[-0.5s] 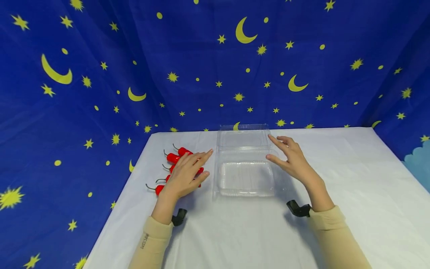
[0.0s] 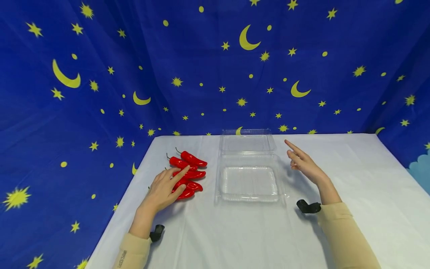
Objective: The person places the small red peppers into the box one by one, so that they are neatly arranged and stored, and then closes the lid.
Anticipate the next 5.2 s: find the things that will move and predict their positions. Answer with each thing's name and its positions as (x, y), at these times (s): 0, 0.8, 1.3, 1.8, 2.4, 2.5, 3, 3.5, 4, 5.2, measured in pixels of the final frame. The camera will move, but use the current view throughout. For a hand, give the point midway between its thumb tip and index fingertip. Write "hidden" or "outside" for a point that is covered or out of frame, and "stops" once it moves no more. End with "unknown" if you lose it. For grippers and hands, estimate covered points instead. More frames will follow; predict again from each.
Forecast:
small red pepper: (183, 194) (183, 194) (176, 194) (179, 195) (180, 193) (180, 192) (180, 176) (199, 161) (230, 163) (254, 187)
left hand: (186, 177) (181, 189) (180, 197) (181, 197) (181, 195) (180, 193) (180, 177) (200, 163) (231, 165) (256, 190)
right hand: (285, 146) (274, 151) stops

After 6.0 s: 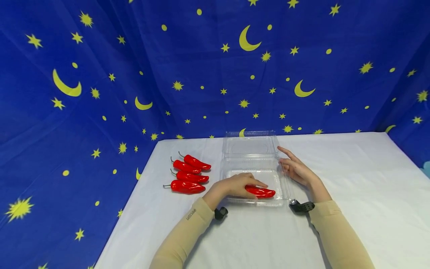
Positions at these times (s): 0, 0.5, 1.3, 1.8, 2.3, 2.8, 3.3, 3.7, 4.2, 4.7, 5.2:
small red pepper: (187, 187) (187, 187) (187, 187) (187, 187) (187, 187) (187, 187) (186, 190) (186, 192) (185, 189) (181, 177) (173, 158)
left hand: (260, 194) (255, 179) (224, 157) (197, 162) (189, 174) (187, 181) (189, 189) (188, 192) (188, 189) (183, 177) (175, 158)

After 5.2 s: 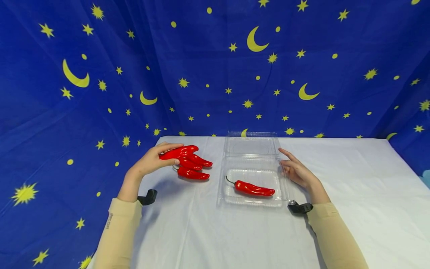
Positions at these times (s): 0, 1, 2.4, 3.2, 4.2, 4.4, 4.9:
small red pepper: (178, 153) (212, 133) (256, 180) (257, 187) (257, 184) stops
left hand: (179, 154) (213, 132) (256, 182) (258, 192) (257, 191) (257, 187) (249, 166)

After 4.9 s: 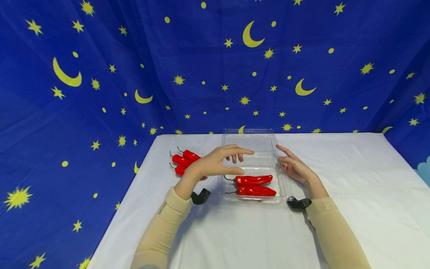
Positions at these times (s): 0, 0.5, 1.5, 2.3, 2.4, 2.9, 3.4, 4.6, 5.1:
small red pepper: (182, 171) (182, 171) (182, 171) (191, 171) (190, 172) (188, 174) (188, 173) (186, 159) (191, 153)
left hand: (247, 164) (226, 152) (193, 158) (194, 173) (195, 174) (192, 177) (191, 176) (187, 161) (193, 155)

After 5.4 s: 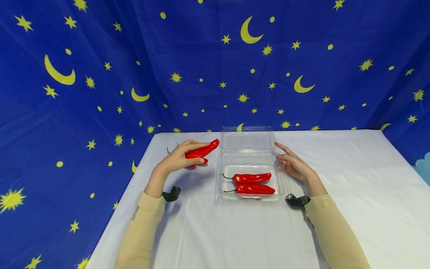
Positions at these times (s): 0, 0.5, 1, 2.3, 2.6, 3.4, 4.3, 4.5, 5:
small red pepper: (202, 151) (228, 157) (248, 175) (252, 179) (252, 178) stops
left hand: (204, 153) (231, 160) (250, 177) (254, 182) (254, 182) (244, 163) (198, 142) (191, 143) (183, 148)

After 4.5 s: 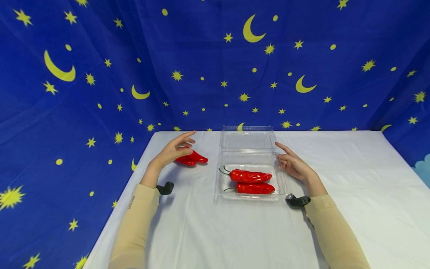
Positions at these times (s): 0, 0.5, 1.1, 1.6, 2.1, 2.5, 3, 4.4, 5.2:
small red pepper: (185, 161) (185, 161) (185, 161) (185, 161) (181, 162) (181, 164) (181, 162) (210, 135) (247, 162)
left hand: (191, 142) (184, 147) (182, 154) (183, 157) (184, 160) (184, 165) (184, 164) (208, 136) (244, 164)

